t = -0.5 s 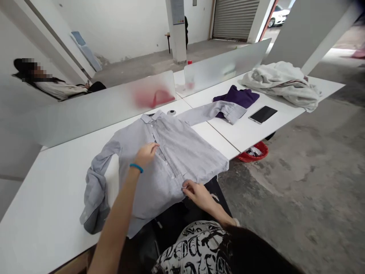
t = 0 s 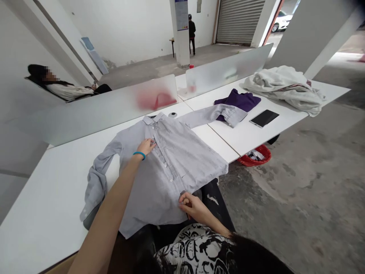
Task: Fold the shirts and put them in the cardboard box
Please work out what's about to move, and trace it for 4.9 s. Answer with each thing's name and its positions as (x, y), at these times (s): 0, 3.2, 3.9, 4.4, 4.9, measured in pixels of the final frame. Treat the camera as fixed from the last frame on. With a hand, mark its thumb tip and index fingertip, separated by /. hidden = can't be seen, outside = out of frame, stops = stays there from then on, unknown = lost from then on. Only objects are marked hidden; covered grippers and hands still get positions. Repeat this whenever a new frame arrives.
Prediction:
light gray button-up shirt: (165, 164) (163, 173) (163, 173) (160, 165) (160, 163)
left hand: (155, 145)/(154, 143) (154, 124)/(155, 120) (152, 119)/(151, 118) (164, 117)/(166, 116) (173, 123)/(176, 120)
right hand: (179, 206)/(180, 203) (185, 209)/(182, 199) (187, 212)/(190, 191) (226, 172)/(227, 169) (228, 145)/(226, 148)

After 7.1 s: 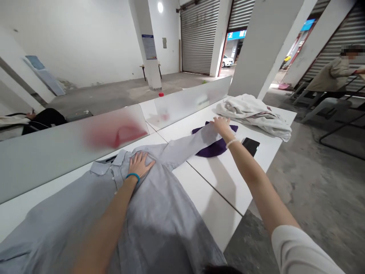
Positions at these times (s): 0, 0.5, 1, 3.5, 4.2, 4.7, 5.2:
light gray button-up shirt: (123, 221) (137, 225) hidden (142, 229) (120, 263) (140, 233) (142, 235)
right hand: (213, 121)/(215, 118) (207, 132)/(211, 127) (120, 196)/(121, 182) (55, 237)/(47, 215) (48, 182)/(27, 174) (121, 184)/(111, 183) (135, 168)/(127, 169)

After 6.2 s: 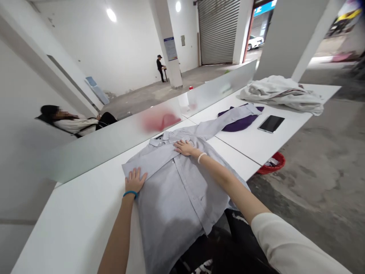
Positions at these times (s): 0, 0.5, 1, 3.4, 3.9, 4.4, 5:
light gray button-up shirt: (180, 181) (180, 174) hidden (184, 181) (181, 179) stops
left hand: (145, 175)/(139, 169) (169, 159)/(165, 153) (187, 155)/(183, 149) (128, 170)/(125, 173) (136, 169)/(135, 166) (137, 169)/(136, 166) (127, 169)/(126, 166)
right hand: (178, 148)/(177, 142) (245, 117)/(245, 113) unknown

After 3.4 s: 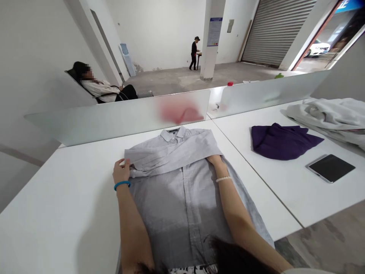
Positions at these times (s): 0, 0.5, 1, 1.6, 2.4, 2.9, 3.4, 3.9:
left hand: (129, 159)/(125, 160) (138, 160)/(137, 155) (138, 160)/(139, 156) (129, 157)/(128, 153) (158, 157)/(153, 151) (159, 156)/(154, 151) (161, 235)/(156, 215) outside

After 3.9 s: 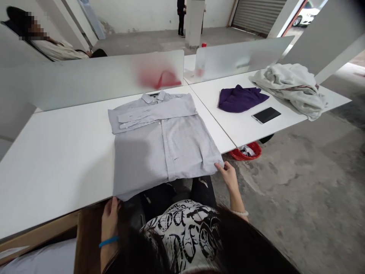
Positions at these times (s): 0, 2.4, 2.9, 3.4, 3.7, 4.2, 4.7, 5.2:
light gray button-up shirt: (164, 139) (170, 155) (159, 123) (158, 127) (158, 141) (159, 141) (160, 142) (161, 144)
left hand: (115, 197)/(118, 198) (111, 222)/(110, 229) unknown

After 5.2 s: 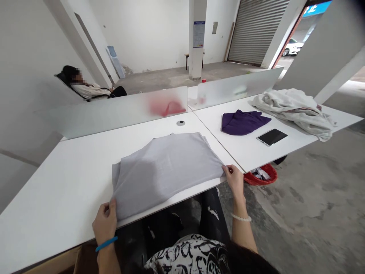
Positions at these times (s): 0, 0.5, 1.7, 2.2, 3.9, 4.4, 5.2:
light gray button-up shirt: (168, 169) (168, 170) (170, 175) (171, 174) (145, 178) (146, 181) (147, 181)
left hand: (114, 199)/(114, 207) (150, 170)/(149, 164) (186, 155)/(180, 147) (197, 168)/(193, 158) (120, 192)/(132, 181) (121, 196)/(117, 189) (138, 171)/(129, 165)
right hand: (224, 164)/(224, 168) (227, 173)/(230, 177) (221, 185)/(222, 183) (225, 179)/(221, 176) (116, 228)/(112, 203) (172, 207)/(163, 193) (177, 212)/(164, 211)

